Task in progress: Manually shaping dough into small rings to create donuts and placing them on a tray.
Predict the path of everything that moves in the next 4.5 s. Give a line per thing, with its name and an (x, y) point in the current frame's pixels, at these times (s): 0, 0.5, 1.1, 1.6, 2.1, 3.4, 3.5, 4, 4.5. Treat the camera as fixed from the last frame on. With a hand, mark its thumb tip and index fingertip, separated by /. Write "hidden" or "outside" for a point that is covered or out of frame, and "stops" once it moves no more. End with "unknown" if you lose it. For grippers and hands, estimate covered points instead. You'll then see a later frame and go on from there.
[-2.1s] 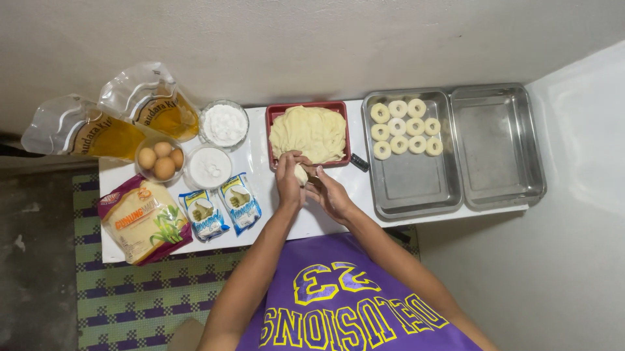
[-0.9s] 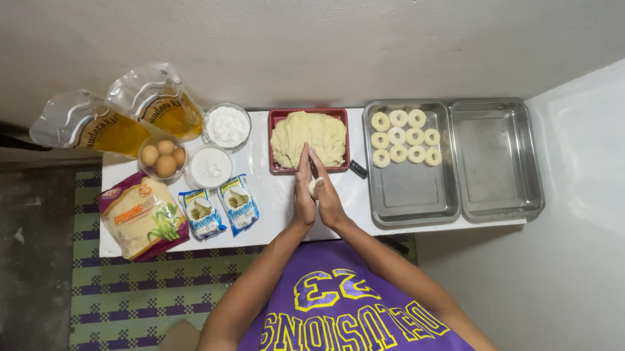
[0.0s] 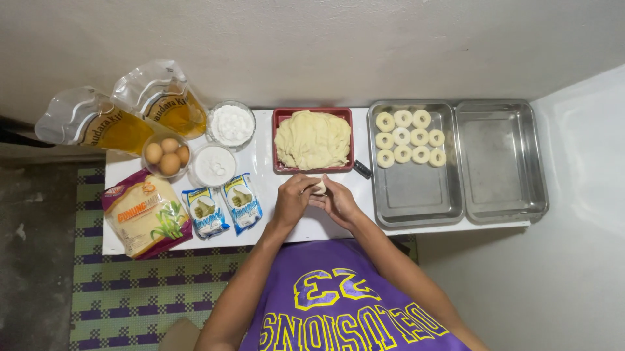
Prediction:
small ball of pale dough: (318, 187) (326, 196) (327, 187) (321, 198) (326, 189) (331, 197) (332, 195) (328, 187) (330, 195)
left hand: (313, 187)/(317, 177) (318, 192)/(321, 184) (323, 194)/(322, 179) (322, 196)/(324, 187) (323, 198)/(327, 184) (313, 186)/(314, 182) (312, 186)/(313, 182) (306, 184)/(307, 179) (305, 184)/(307, 181)
right hand: (325, 175)/(311, 181) (326, 170)/(319, 188) (343, 164)/(315, 171) (326, 169)/(316, 191) (342, 165)/(312, 177) (337, 161)/(338, 184) (337, 161)/(336, 182) (335, 164)/(322, 175) (336, 160)/(338, 185)

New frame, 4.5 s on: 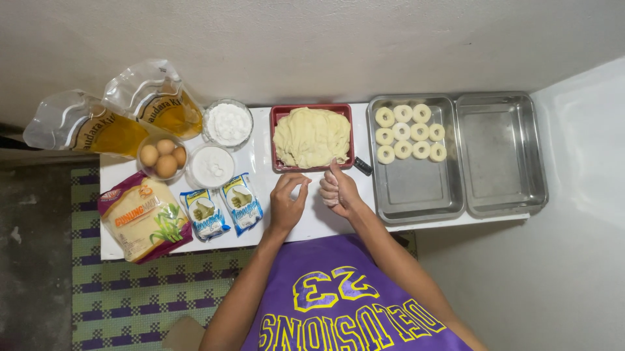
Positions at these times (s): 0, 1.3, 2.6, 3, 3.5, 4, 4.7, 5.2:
small ball of pale dough: (331, 194) (328, 191) (313, 191) (321, 187) (325, 187) (322, 188) (322, 187) (329, 191)
left hand: (306, 184)/(308, 181) (324, 178)/(332, 162) (301, 168)/(302, 138) (305, 174)/(318, 148) (307, 179)/(322, 153) (303, 180)/(321, 159) (299, 179)/(316, 152) (306, 189)/(327, 156)
right hand: (337, 158)/(338, 183) (342, 159)/(318, 150) (322, 199)/(314, 161) (334, 173)/(325, 148) (343, 165)/(337, 131) (332, 166)/(328, 132) (336, 167)/(335, 133) (347, 179)/(335, 143)

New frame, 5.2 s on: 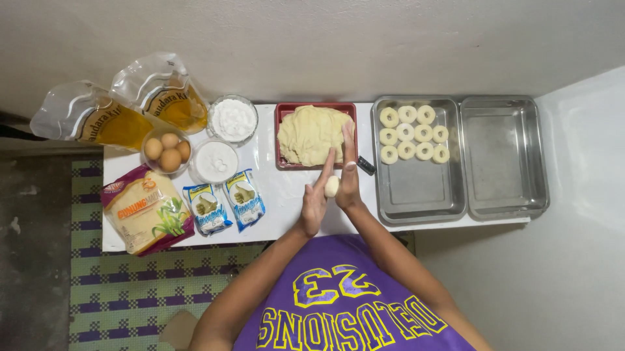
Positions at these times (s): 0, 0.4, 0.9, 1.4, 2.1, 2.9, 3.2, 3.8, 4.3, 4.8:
small ball of pale dough: (331, 186) (321, 189) (319, 192) (312, 193) (313, 188) (313, 184) (303, 185) (306, 190) (317, 178) (311, 180)
left hand: (308, 184)/(330, 151) (300, 178)/(305, 140) (300, 174)/(303, 136) (295, 166)/(299, 131) (294, 162)/(310, 142) (303, 170)/(322, 160) (287, 158)/(305, 142) (289, 158)/(309, 143) (305, 168)/(320, 154) (308, 180)/(317, 169)
right hand: (349, 175)/(338, 139) (346, 182)/(328, 141) (340, 189)/(320, 149) (337, 200)/(309, 163) (306, 211)/(300, 170) (311, 183)/(309, 156) (312, 204)/(310, 176) (311, 200)/(307, 174) (324, 167)/(323, 139) (320, 150)/(319, 124)

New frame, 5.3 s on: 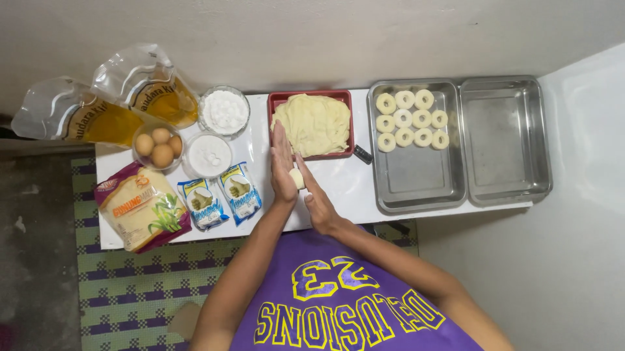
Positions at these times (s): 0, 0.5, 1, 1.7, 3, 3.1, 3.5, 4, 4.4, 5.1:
small ball of pale dough: (296, 178) (316, 174) (319, 185) (307, 187) (317, 173) (316, 171) (314, 176) (318, 175) (309, 179) (312, 183)
left hand: (273, 149)/(279, 124) (296, 175)/(308, 142) (306, 184)/(309, 151) (289, 170)/(288, 132) (305, 176)/(307, 170) (305, 176)/(305, 167) (304, 180)/(311, 172) (311, 185)/(312, 170) (304, 172)/(304, 167) (305, 180)/(309, 166)
right hand: (309, 195)/(300, 158) (327, 150)/(311, 131) (337, 164)/(322, 127) (313, 193)/(302, 160) (316, 180)/(318, 165) (317, 177)/(318, 162) (315, 178)/(310, 170) (319, 171)/(312, 167) (310, 183)/(304, 167) (316, 172)/(304, 177)

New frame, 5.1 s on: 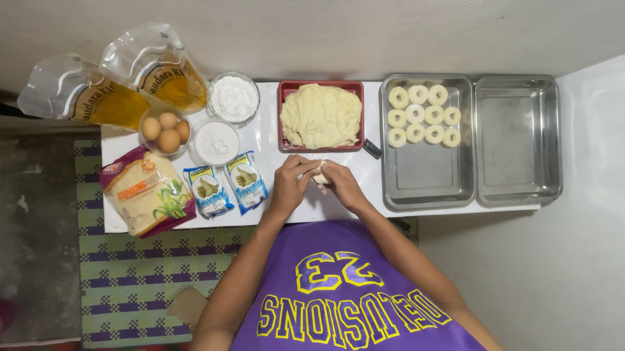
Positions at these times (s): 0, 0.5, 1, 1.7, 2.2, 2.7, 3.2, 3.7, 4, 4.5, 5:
small ball of pale dough: (320, 175) (327, 173) (327, 175) (325, 166) (325, 163) (318, 167) (294, 166) (295, 166) (307, 172) (322, 173) (326, 170)
left hand: (314, 172)/(319, 158) (322, 172)/(317, 157) (324, 174)/(328, 162) (331, 178)/(325, 148) (322, 164)/(330, 143) (330, 169)/(330, 150) (292, 139)/(298, 168) (288, 140)/(307, 156) (307, 143)/(310, 132) (317, 147)/(327, 139) (317, 150)/(315, 123)
right hand: (325, 164)/(312, 169) (328, 161)/(318, 164) (332, 155)/(316, 157) (331, 159)/(321, 151) (327, 166)/(323, 155) (337, 156)/(320, 162) (348, 153)/(331, 160) (341, 156)/(330, 163) (343, 153)/(332, 160) (335, 149)/(326, 132) (328, 154)/(321, 133)

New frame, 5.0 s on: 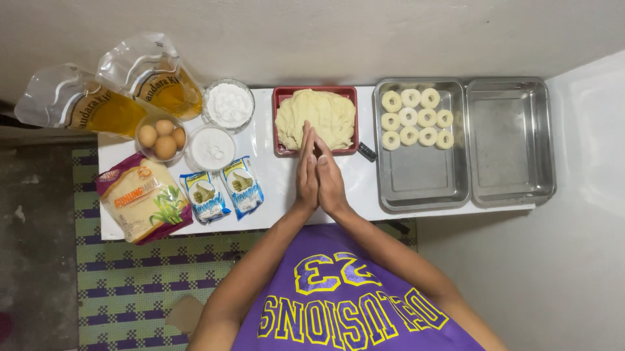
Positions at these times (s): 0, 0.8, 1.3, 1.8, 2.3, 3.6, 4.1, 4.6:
small ball of pale dough: (323, 172) (330, 167) (323, 177) (314, 175) (322, 168) (314, 183) (325, 172) (326, 170)
left hand: (313, 153)/(311, 127) (317, 164)/(324, 143) (316, 163)/(321, 140) (314, 153)/(307, 123) (301, 156)/(314, 129) (287, 149)/(305, 120) (306, 159)/(330, 144) (304, 164)/(321, 150)
right hand: (324, 156)/(317, 136) (350, 139)/(338, 107) (337, 171)/(321, 133) (330, 181)/(311, 150) (336, 149)/(327, 123) (328, 201)/(317, 151) (329, 148)/(336, 111) (309, 159)/(314, 129)

